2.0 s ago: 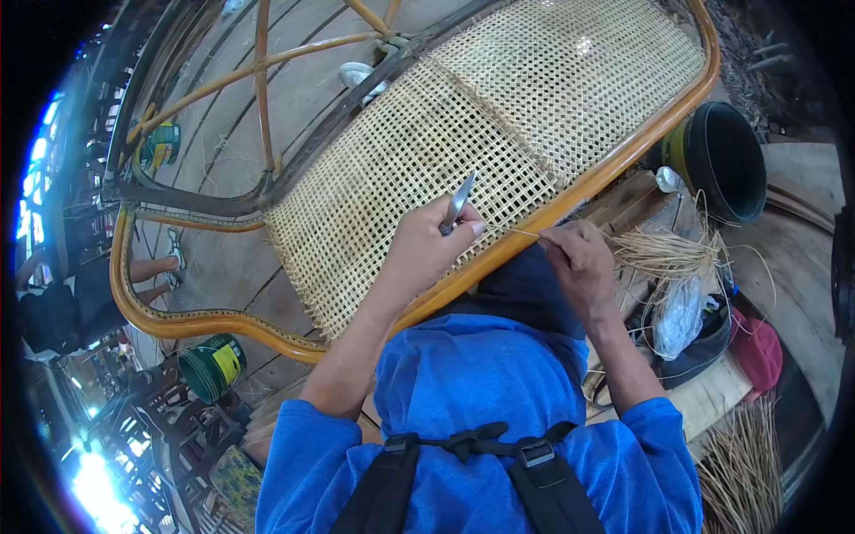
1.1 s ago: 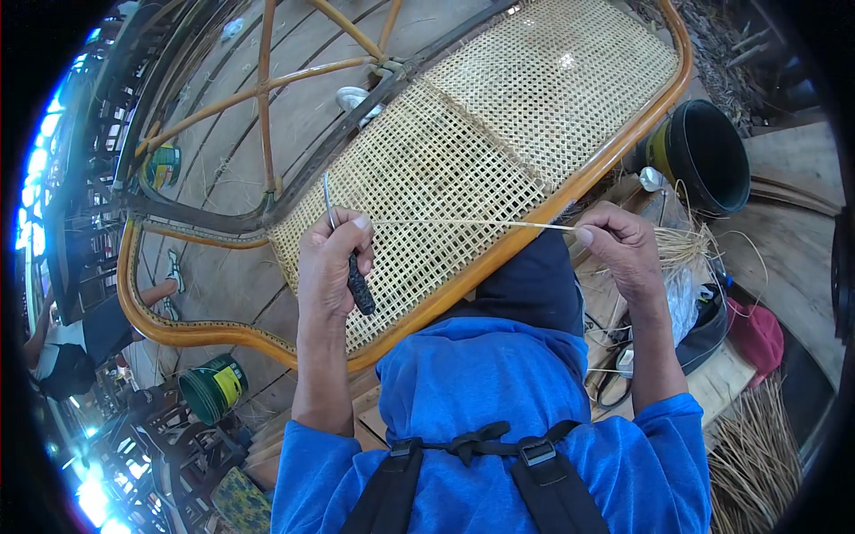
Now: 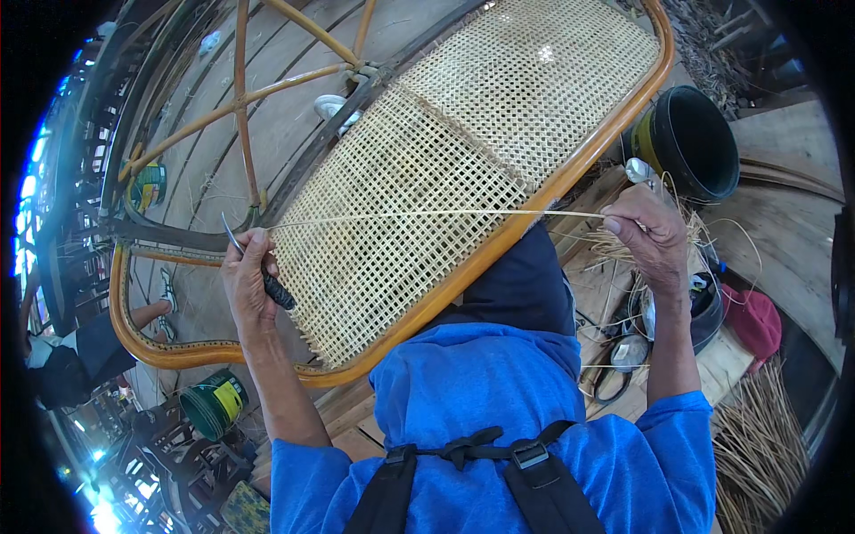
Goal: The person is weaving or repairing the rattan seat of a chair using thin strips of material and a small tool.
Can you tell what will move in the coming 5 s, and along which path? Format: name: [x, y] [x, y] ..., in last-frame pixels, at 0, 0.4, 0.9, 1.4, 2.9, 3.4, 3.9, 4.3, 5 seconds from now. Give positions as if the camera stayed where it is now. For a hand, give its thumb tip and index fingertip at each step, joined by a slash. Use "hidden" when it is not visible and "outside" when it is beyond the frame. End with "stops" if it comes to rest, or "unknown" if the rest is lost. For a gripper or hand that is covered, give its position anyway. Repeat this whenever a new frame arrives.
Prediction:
small knife with black wrapped handle: [259, 267] [483, 277] [478, 193] [438, 222] hidden [372, 242] [471, 181] [433, 210] hidden
thin rattan strip: [441, 212] [528, 228] [537, 196] [544, 188] [528, 183] [538, 186] [515, 182] [525, 180] [525, 180]
left hand: [258, 232]/[260, 233] [502, 277]/[494, 277] [478, 199]/[466, 203] [496, 203]/[489, 210] [508, 207]/[492, 217] [459, 202]/[433, 215] [470, 183]/[460, 190] [488, 193]/[484, 201] [500, 203]/[496, 209]
right hand: [602, 227]/[605, 215] [514, 286]/[505, 266] [546, 196]/[555, 196] [549, 186]/[553, 188] [535, 177]/[537, 172] [566, 186]/[570, 173] [514, 183]/[512, 184] [528, 180]/[538, 185] [531, 171]/[538, 175]

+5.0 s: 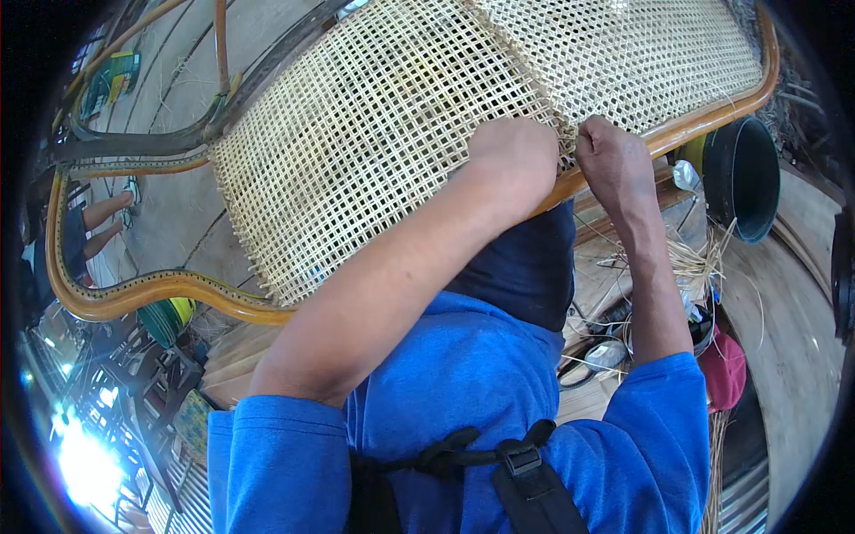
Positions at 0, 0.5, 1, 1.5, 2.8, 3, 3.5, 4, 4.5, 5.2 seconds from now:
small knife with black wrapped handle: hidden hidden [406, 142] [383, 150] [471, 140] [459, 124] [461, 119] [458, 117] [491, 184] [506, 120]
thin rattan strip: [572, 139] [562, 131] [562, 140] [533, 129] [591, 156] [582, 154] [588, 155] stops
left hand: [532, 158]/[523, 161] [527, 147]/[511, 147] [515, 142]/[483, 140] [443, 129]/[413, 144] [483, 142]/[446, 138] [484, 138]/[450, 151] [493, 140]/[450, 153] [487, 131]/[455, 145] [507, 186]/[494, 182] [527, 144]/[493, 140]
right hand: [585, 132]/[589, 138] [571, 134]/[582, 141] [566, 151]/[577, 141] [567, 151]/[573, 145] [609, 151]/[621, 150] [613, 166]/[624, 177] [622, 167]/[635, 186] [627, 166]/[643, 186] [603, 163]/[616, 171] [615, 164]/[622, 166]

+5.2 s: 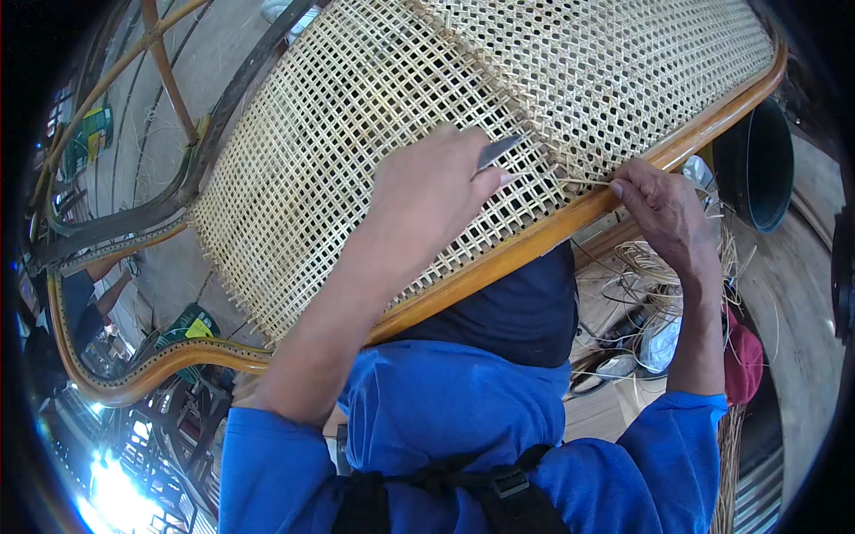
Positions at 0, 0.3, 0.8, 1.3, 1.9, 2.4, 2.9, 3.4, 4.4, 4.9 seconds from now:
small knife with black wrapped handle: [485, 155] [522, 212] [494, 259] [518, 261] [523, 176] [540, 185] [554, 197] [421, 337] [349, 266] [520, 316]
thin rattan strip: [588, 182] [587, 183] [578, 180] [576, 179] [577, 180] [589, 179] [677, 178] [638, 204] [528, 272] [634, 252]
left hand: [512, 182]/[472, 181] [522, 219]/[508, 236] [526, 212]/[512, 235] [536, 212]/[538, 235] [520, 196]/[505, 206] [533, 187]/[541, 178] [535, 197]/[537, 182] [463, 311]/[465, 290] [392, 250]/[393, 248] [521, 324]/[520, 303]
right hand: [619, 189]/[627, 187] [616, 191]/[625, 190] [601, 181]/[609, 180] [600, 182]/[605, 178] [593, 179]/[604, 183] [597, 181]/[606, 184] [578, 176]/[579, 171] unknown

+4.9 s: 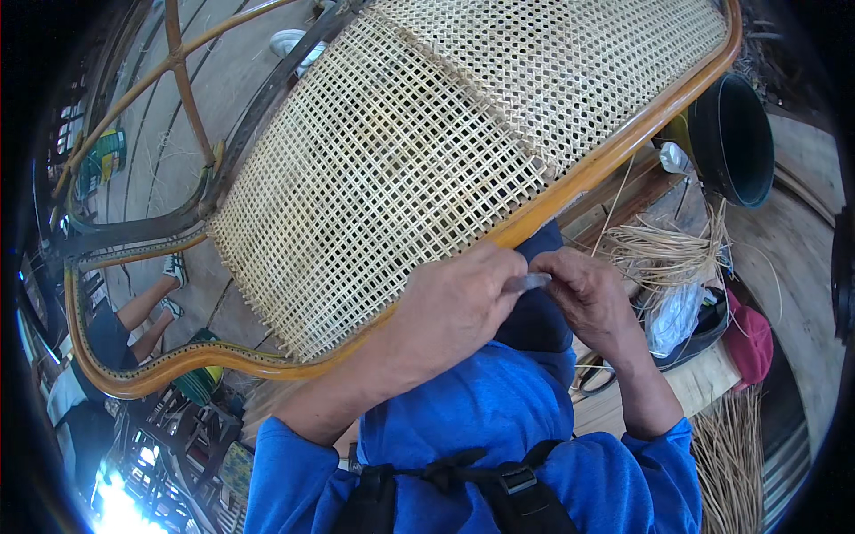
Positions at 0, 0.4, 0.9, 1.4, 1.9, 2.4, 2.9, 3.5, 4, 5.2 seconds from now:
small knife with black wrapped handle: [513, 284] [480, 188] [424, 157] [438, 93] [469, 139] [500, 154] [520, 161] [471, 159] [437, 157] [428, 157]
thin rattan strip: [608, 216] [577, 186] [565, 186] [556, 190] [555, 185] [553, 178] [542, 170] [579, 163] [588, 180] [588, 180]
left hand: [515, 292]/[512, 273] [486, 194]/[458, 199] [500, 171]/[500, 170] [518, 152]/[504, 147] [514, 162]/[491, 151] [497, 172]/[473, 164] [513, 174]/[503, 162] [476, 170]/[467, 175] [462, 156]/[454, 160] [457, 152]/[448, 156]
right hand: [540, 282]/[538, 269] [586, 195]/[592, 196] [577, 193]/[580, 204] [571, 193]/[573, 206] [569, 188]/[577, 203] [556, 177]/[571, 186] [548, 166]/[562, 170] [582, 159]/[605, 152] [621, 375]/[616, 386] [684, 317]/[682, 314]

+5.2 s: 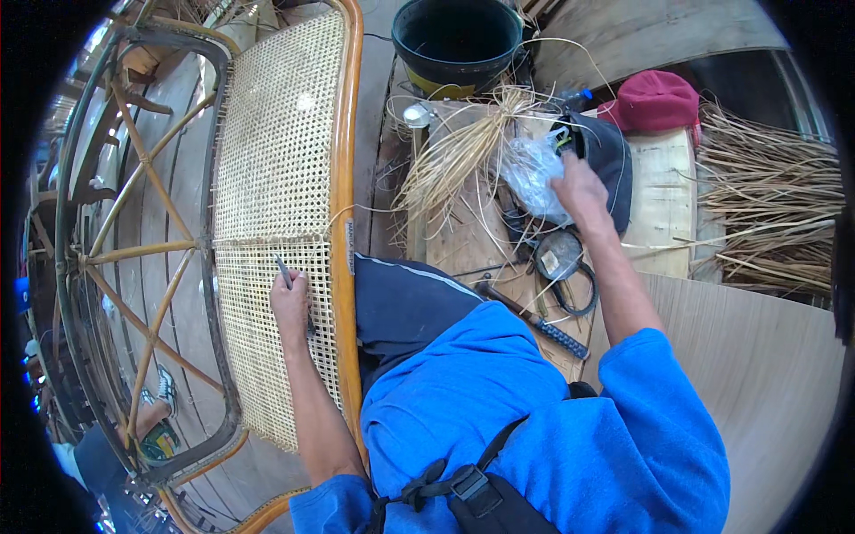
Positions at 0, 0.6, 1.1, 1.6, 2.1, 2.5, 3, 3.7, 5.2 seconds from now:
small knife with black wrapped handle: [291, 288] [290, 293] [291, 290] [292, 287] [293, 288] [293, 285] [294, 285] [292, 288] [344, 262]
clear plastic bag: [533, 175] [516, 180] [518, 186] [521, 188] [524, 188] [524, 186] [519, 185] [517, 186] [509, 200]
left hand: [301, 271]/[301, 278] [300, 275]/[300, 279] [301, 275]/[302, 280] [302, 273]/[302, 279] [303, 273]/[303, 280] [302, 272]/[303, 278] [302, 273]/[303, 279] [300, 275]/[301, 279] [346, 271]/[331, 253]
right hand: [560, 171]/[561, 170] [522, 191]/[514, 181] [529, 175]/[533, 177] [545, 179]/[546, 177] [540, 177]/[544, 176] [548, 182]/[547, 175] [532, 174]/[538, 176] [541, 184]/[540, 179] [332, 213]/[331, 207]

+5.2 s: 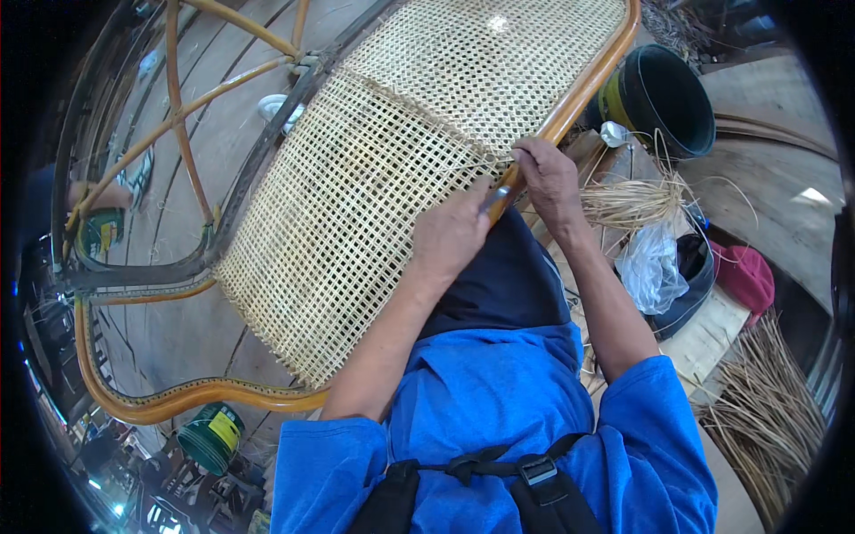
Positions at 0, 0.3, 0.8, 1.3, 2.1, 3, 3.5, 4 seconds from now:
small knife with black wrapped handle: [489, 202] [498, 209] [473, 212] [497, 203] [456, 223] [434, 178] [418, 164] [409, 149]
left hand: [484, 211]/[483, 184] [499, 218]/[491, 174] [473, 221]/[470, 194] [454, 206]/[467, 200] [464, 189]/[485, 199] [431, 180]/[411, 197] [444, 162]/[435, 168] [454, 170]/[454, 170]
right hand: [519, 154]/[520, 147] [510, 155]/[510, 153] [507, 164]/[507, 160] [492, 248]/[500, 230] [464, 264]/[471, 227] [502, 189]/[503, 181] [505, 184]/[516, 194] [504, 185]/[514, 194]

